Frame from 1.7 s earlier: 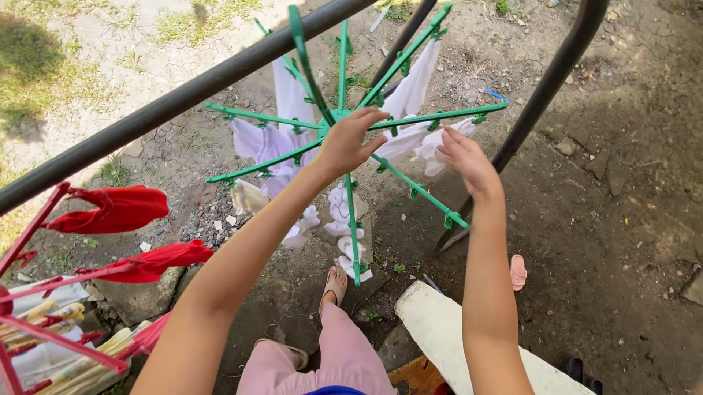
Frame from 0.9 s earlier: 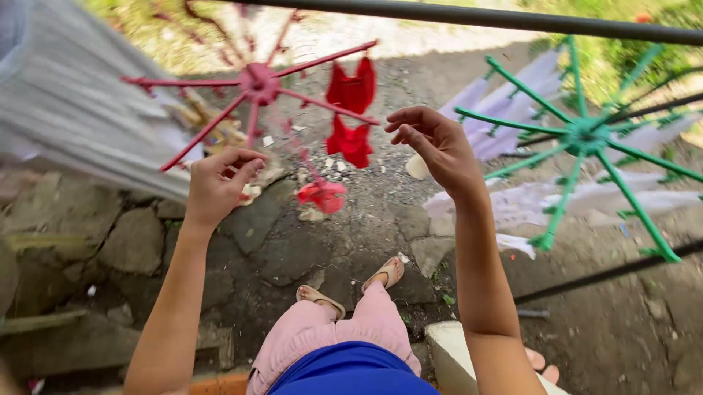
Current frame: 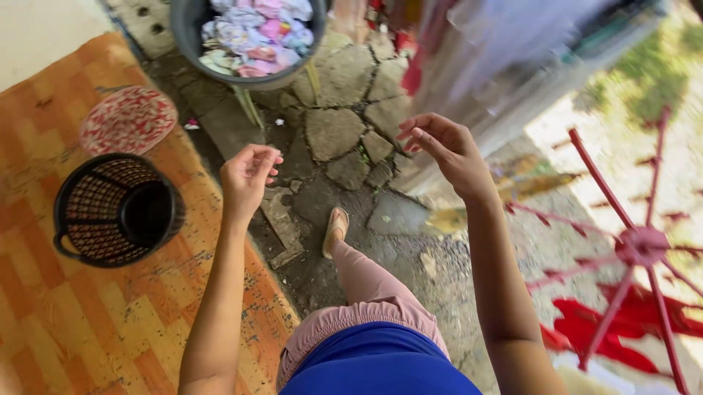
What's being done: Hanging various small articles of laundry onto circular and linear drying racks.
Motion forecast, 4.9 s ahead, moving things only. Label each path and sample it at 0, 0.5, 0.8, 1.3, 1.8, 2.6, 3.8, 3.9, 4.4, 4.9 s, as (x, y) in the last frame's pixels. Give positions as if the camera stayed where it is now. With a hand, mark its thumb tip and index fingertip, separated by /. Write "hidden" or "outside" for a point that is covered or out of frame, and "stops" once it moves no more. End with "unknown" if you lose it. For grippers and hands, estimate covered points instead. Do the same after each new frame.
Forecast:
white cloth garment: hidden (302, 8) (302, 8) (302, 8) (308, 26) outside outside outside outside (448, 50)
left hand: (271, 152)/(276, 156) (259, 89)/(263, 88) (262, 60)/(263, 57) (306, 41)/(306, 34) (309, 49)/(309, 48) outside outside outside outside outside
right hand: (415, 132)/(402, 128) (373, 31)/(362, 35) (353, 18)/(345, 21) outside outside/(307, 4) (284, 5)/(289, 9) (301, 1)/outside outside (457, 3)/(452, 6) (530, 222)/(527, 231)

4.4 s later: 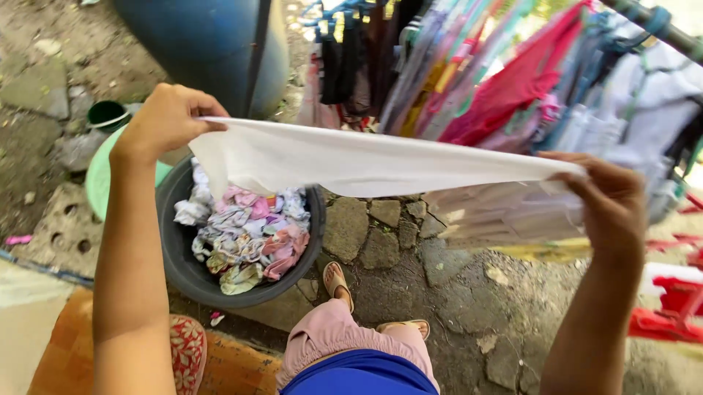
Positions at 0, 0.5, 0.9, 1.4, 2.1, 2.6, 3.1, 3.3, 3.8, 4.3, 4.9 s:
white cloth garment: (368, 161) (567, 214) outside outside outside outside outside outside outside outside outside
left hand: (219, 119)/(225, 107) (436, 91)/(421, 90) outside outside outside outside outside outside outside outside outside
right hand: (566, 173)/(554, 173) outside outside outside outside outside outside outside outside outside outside

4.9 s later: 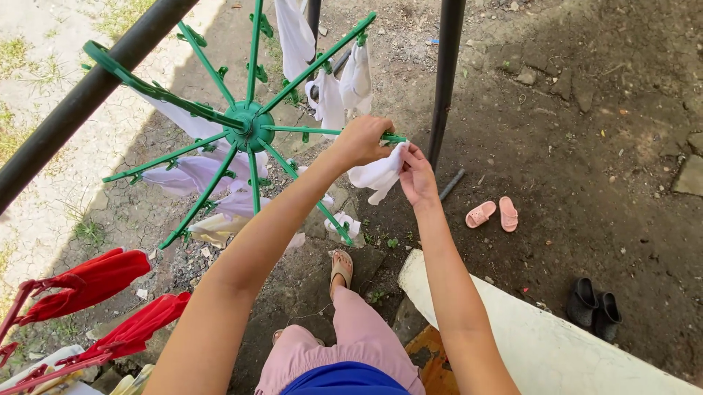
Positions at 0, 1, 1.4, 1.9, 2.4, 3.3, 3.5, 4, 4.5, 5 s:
green circular clip hanger: (248, 126) (247, 111) (247, 111) (247, 111) (247, 111) hidden hidden hidden hidden hidden
white cloth garment: (377, 172) (355, 168) (355, 168) (355, 168) (355, 168) hidden hidden hidden hidden hidden
left hand: (392, 149)/(389, 134) (381, 163)/(396, 124) (219, 220)/(211, 201) outside outside outside outside outside outside outside
right hand: (404, 148)/(403, 144) (405, 157)/(410, 147) (386, 194)/(402, 179) (139, 352)/(128, 334) outside outside outside outside outside outside

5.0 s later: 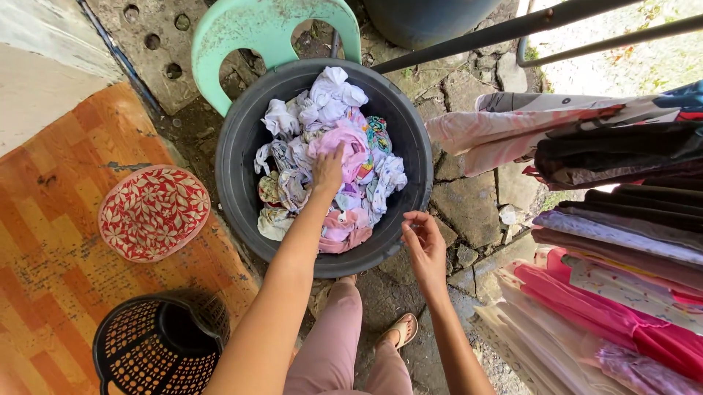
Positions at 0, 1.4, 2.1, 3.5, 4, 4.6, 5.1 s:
light pink underwear: (343, 144) (341, 255) (532, 330) outside outside outside outside
left hand: (336, 166)/(342, 141) (266, 176)/(234, 198) (475, 320)/(470, 296) outside outside outside outside
right hand: (404, 226)/(405, 218) (449, 298)/(456, 279) (572, 337)/(583, 325) outside outside outside outside

